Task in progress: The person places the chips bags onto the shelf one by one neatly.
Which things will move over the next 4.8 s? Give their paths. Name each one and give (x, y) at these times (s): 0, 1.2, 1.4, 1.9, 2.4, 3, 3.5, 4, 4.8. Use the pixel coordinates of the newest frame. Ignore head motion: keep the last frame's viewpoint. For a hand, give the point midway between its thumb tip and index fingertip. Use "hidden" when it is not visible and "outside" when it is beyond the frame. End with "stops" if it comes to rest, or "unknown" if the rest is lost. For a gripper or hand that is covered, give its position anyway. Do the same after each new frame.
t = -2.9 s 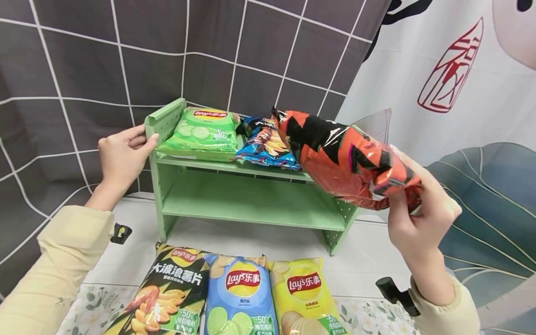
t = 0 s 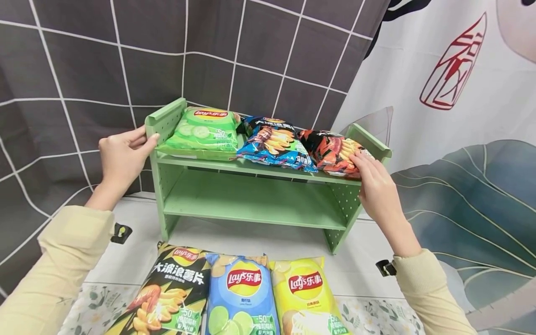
yellow Lay's chips bag: (307, 301) (307, 301) (307, 301) (307, 301) (307, 301) (307, 301) (303, 301) (303, 299) (306, 288)
right hand: (366, 168) (342, 171) (336, 178) (315, 223) (298, 265) (289, 308) (286, 322) (286, 325) (296, 314)

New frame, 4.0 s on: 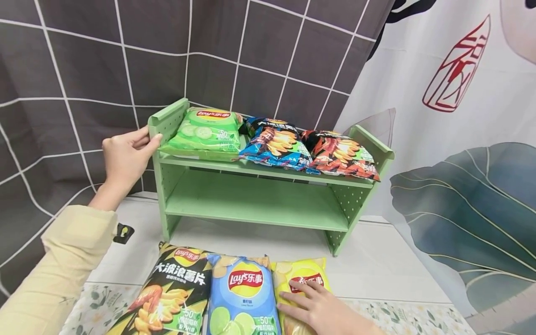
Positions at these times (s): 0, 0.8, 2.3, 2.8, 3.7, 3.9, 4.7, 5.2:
yellow Lay's chips bag: (305, 301) (308, 290) (312, 279) (314, 274) (295, 266) (290, 259) (270, 236) (260, 225)
right hand: (287, 326) (297, 316) (308, 313) (311, 320) (300, 287) (292, 276) (268, 251) (263, 234)

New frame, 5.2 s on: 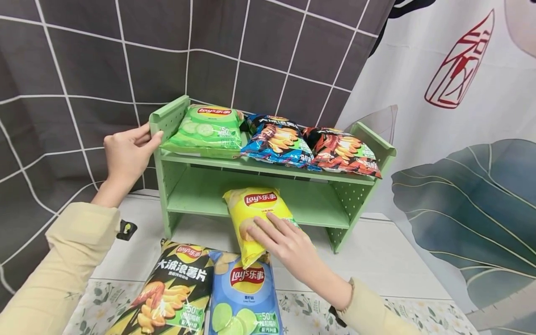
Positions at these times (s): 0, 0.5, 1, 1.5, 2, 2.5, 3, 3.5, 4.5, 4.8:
yellow Lay's chips bag: (261, 222) (254, 210) (250, 209) (250, 208) (241, 204) (229, 198) (216, 194) (209, 192) (204, 188) (204, 187)
right hand: (264, 231) (256, 224) (263, 228) (273, 223) (259, 222) (246, 214) (232, 214) (227, 207) (216, 216) (220, 216)

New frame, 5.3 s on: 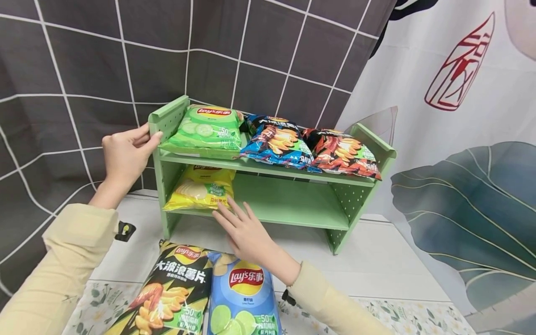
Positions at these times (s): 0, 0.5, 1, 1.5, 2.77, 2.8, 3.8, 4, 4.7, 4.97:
light blue Lay's lime chips bag: (245, 299) (245, 299) (245, 299) (241, 300) (244, 296) (244, 296) (251, 292) (252, 290) (262, 282) (268, 276)
right hand: (221, 224) (222, 249) (226, 283) (231, 317) (236, 326) (236, 326) (246, 313) (247, 317) (271, 291) (282, 289)

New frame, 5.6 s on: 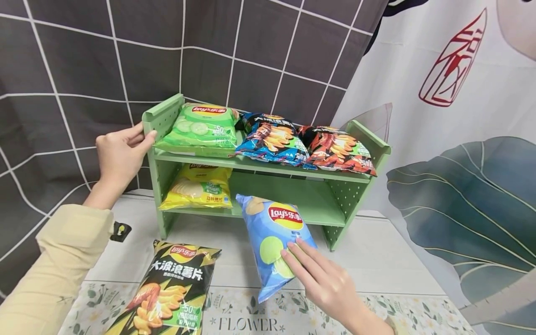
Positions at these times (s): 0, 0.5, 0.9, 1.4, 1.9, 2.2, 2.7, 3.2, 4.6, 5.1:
light blue Lay's lime chips bag: (280, 242) (275, 227) (269, 221) (264, 207) (260, 200) (258, 197) stops
right hand: (298, 261) (284, 238) (275, 231) (273, 223) (271, 216) (270, 215) (269, 209) (269, 209) (238, 232) (203, 281)

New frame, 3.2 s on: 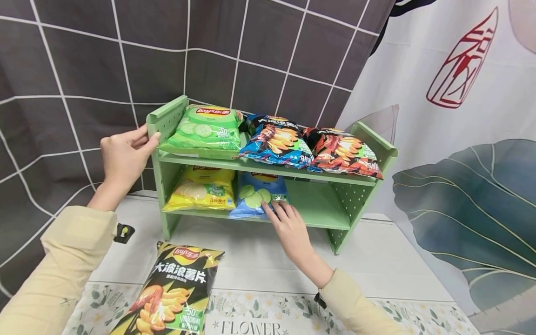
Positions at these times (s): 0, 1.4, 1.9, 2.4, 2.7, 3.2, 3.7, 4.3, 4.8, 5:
right hand: (272, 211) (242, 234) (206, 284) (179, 329) (177, 330) (186, 329) (182, 326) (175, 323) (184, 322) (190, 321)

